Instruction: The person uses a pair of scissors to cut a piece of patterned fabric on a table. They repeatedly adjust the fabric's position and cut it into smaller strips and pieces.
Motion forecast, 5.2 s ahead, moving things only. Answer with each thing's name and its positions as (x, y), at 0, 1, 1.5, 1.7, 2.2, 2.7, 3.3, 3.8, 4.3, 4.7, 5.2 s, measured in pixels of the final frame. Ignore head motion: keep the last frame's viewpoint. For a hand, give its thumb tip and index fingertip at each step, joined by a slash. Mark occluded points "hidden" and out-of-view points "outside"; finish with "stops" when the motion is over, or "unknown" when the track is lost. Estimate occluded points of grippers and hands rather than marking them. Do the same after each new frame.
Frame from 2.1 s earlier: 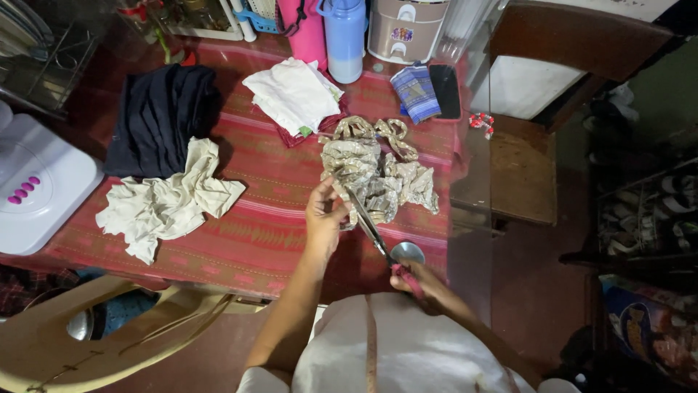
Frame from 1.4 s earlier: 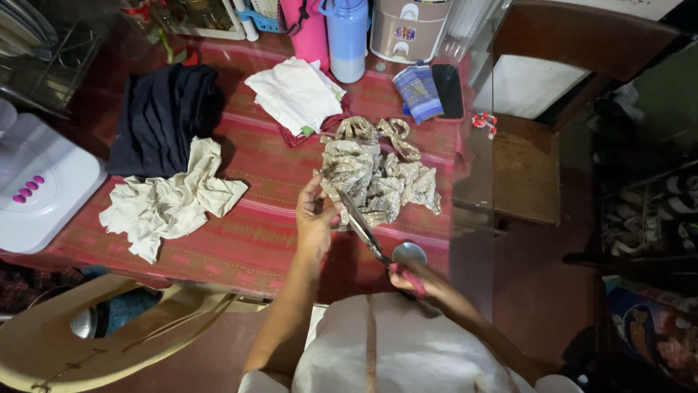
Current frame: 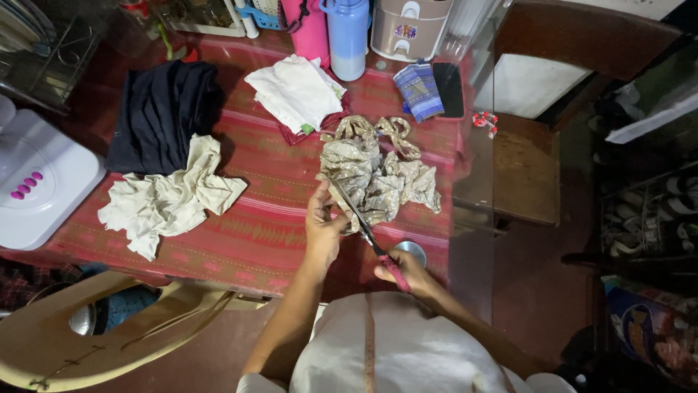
large scissors with pink handle: (376, 247) (406, 240) (412, 246) (410, 262) (424, 267) (484, 236) (460, 160) (489, 177) stops
beige patterned garment: (374, 177) (370, 174) (370, 174) (370, 174) (370, 174) (370, 174) (361, 194) (358, 195) (347, 220) (355, 204) (367, 203)
thin beige fabric strip: (336, 200) (205, 198) (192, 197) (214, 198) (184, 182) stops
left hand: (352, 215)/(322, 182) (176, 219)/(158, 192) (184, 171)/(177, 150) (229, 192)/(222, 182) (198, 203)/(200, 199) (316, 179)/(308, 168) (303, 238)/(301, 245) (290, 220)/(288, 217) (209, 225)/(208, 222) (297, 203)/(280, 197) (275, 205)/(274, 200)
right hand: (372, 270)/(388, 271) (405, 258)/(407, 257) (423, 270)/(435, 271) (420, 286)/(429, 284) (443, 287)/(456, 292) (479, 259)/(488, 268) (462, 195)/(473, 193) (380, 197)/(377, 188) (466, 250)/(466, 245) (431, 227)/(441, 218) (482, 166)/(479, 156)

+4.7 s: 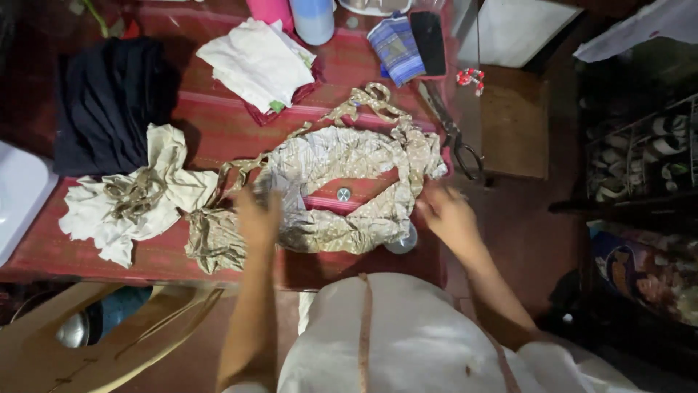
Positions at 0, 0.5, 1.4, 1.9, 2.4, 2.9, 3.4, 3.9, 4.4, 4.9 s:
beige patterned garment: (333, 196) (346, 192) (327, 158) (331, 207) (317, 205) (324, 203) (328, 203) (323, 119) (293, 195) (289, 207)
left hand: (274, 195)/(254, 190) (250, 198)/(249, 192) (164, 186)/(170, 184) (196, 244)/(205, 237) (291, 190)/(277, 169) (253, 200)/(226, 183) (219, 220)/(202, 222) (148, 142)/(139, 134) (166, 208)/(161, 210) (302, 198)/(296, 191)
right hand: (418, 206)/(428, 195) (468, 135)/(465, 125) (487, 167)/(486, 167) (457, 238)/(457, 226) (324, 213)/(319, 184) (392, 199)/(397, 167) (435, 227)/(439, 208) (502, 113)/(509, 93) (428, 215)/(419, 204) (409, 191)/(402, 180)

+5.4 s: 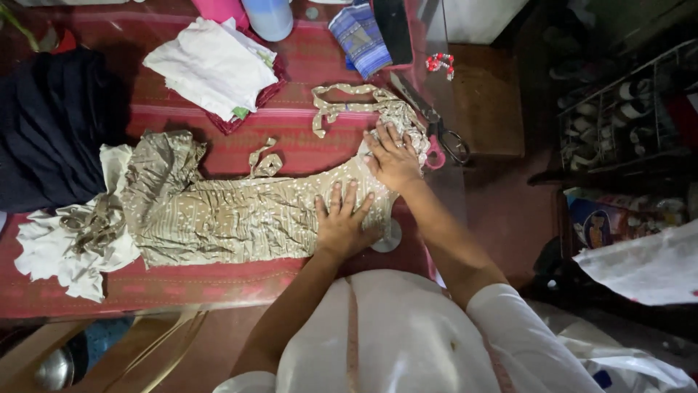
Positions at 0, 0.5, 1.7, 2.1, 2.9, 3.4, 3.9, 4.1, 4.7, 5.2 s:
large scissors with pink handle: (433, 122) (433, 122) (433, 122) (436, 122) (462, 181) (458, 249) (436, 233) (435, 232) (436, 238) (432, 233)
left hand: (380, 234)/(375, 192) (384, 239)/(384, 216) (390, 236)/(389, 233) (392, 237)/(395, 209) (395, 236)/(392, 209) (393, 236)/(393, 212) stops
right hand: (365, 157)/(364, 132) (385, 152)/(382, 138) (426, 163)/(430, 159) (431, 157)/(441, 145) (456, 210)/(466, 198) (456, 274)/(461, 263) (444, 258)/(465, 260) (445, 262)/(462, 257) (446, 262)/(461, 262) (442, 261)/(456, 258)

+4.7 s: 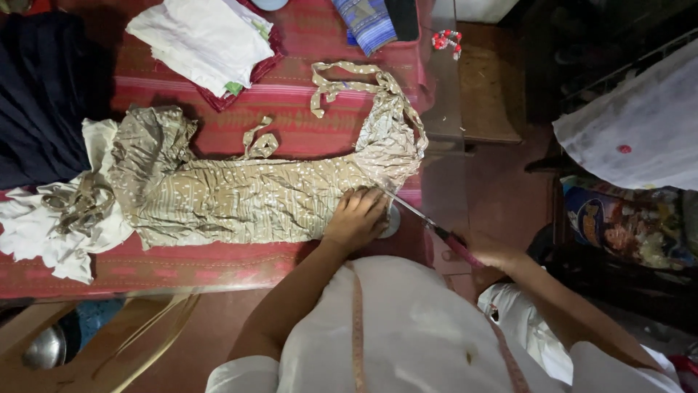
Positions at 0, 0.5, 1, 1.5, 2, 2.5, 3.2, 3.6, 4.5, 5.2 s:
large scissors with pink handle: (434, 226) (430, 221) (429, 223) (409, 212) (406, 214) (394, 201) (389, 174) (366, 157) (429, 198) (421, 187)
beige patterned garment: (254, 201) (254, 201) (254, 201) (254, 201) (254, 201) (254, 201) (254, 201) (254, 200) (334, 205) (318, 207)
beige patterned sleeve piece with strap: hidden hidden hidden hidden hidden (384, 132) (390, 127) (395, 116) stops
left hand: (387, 224)/(388, 195) (386, 222)/(388, 198) (386, 222)/(388, 198) (388, 221)/(389, 200) (384, 226)/(387, 202) (384, 226)/(387, 202) (383, 228)/(389, 203) (381, 226)/(381, 216) (330, 215)/(331, 199) (214, 198)/(198, 171)
right hand: (443, 251)/(458, 251) (439, 249)/(452, 247) (441, 241)/(457, 251) (423, 232)/(432, 237) (415, 234)/(424, 246) (402, 220)/(412, 224) (393, 189)/(406, 197) (371, 177)/(382, 174) (438, 210)/(445, 205) (438, 210)/(439, 199)

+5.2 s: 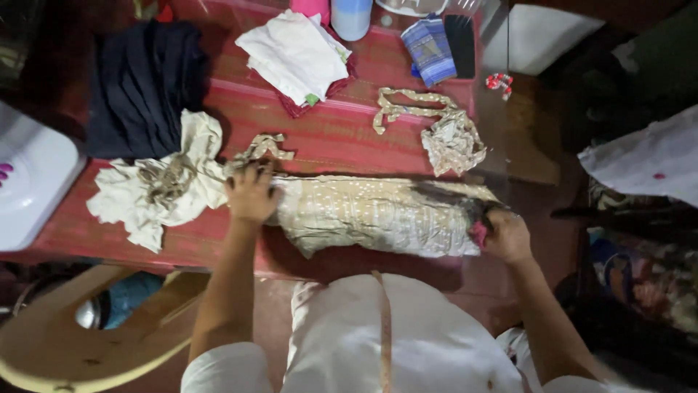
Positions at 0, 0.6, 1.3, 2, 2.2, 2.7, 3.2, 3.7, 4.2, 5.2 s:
large scissors with pink handle: (469, 205) (368, 208) (392, 217) (327, 302) (325, 302) (305, 308) (303, 285) (303, 283) (297, 297) (325, 286)
beige patterned garment: (365, 213) (351, 207) (351, 206) (366, 202) (366, 202) (366, 202) (366, 202) (366, 202) (363, 208) (363, 201)
left hand: (280, 190)/(272, 163) (276, 208)/(274, 178) (289, 230)/(292, 220) (297, 245)/(307, 226) (298, 244)/(303, 239) (298, 245)/(301, 240) (292, 244)/(296, 240) (289, 245)/(293, 244) (287, 239)/(290, 231) (292, 243)/(298, 205)
right hand: (481, 229)/(484, 219) (369, 234)/(382, 232) (391, 250)/(400, 237) (320, 327)/(322, 335) (310, 331)/(318, 333) (287, 333)/(293, 329) (284, 305)/(292, 306) (285, 303)/(288, 313) (288, 342)/(279, 348) (302, 311)/(310, 312)

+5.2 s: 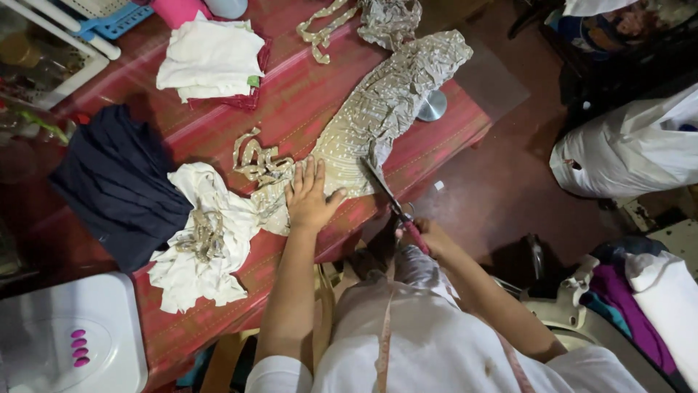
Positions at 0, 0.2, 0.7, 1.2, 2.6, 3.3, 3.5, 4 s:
large scissors with pink handle: (396, 206) (396, 204) (406, 235) (386, 241) (372, 219) (360, 214) (357, 210) (345, 202)
left hand: (344, 193)/(322, 164) (344, 194)/(323, 163) (342, 202)/(352, 184) (346, 203)/(351, 174) (340, 199)/(317, 171) (340, 202)/(314, 177) stops
right hand: (397, 238)/(403, 236) (398, 236)/(407, 235) (408, 263)/(416, 260) (382, 260)/(389, 264) (371, 242)/(388, 246) (359, 234)/(371, 239) (360, 223)/(367, 229) (343, 220)/(352, 221)

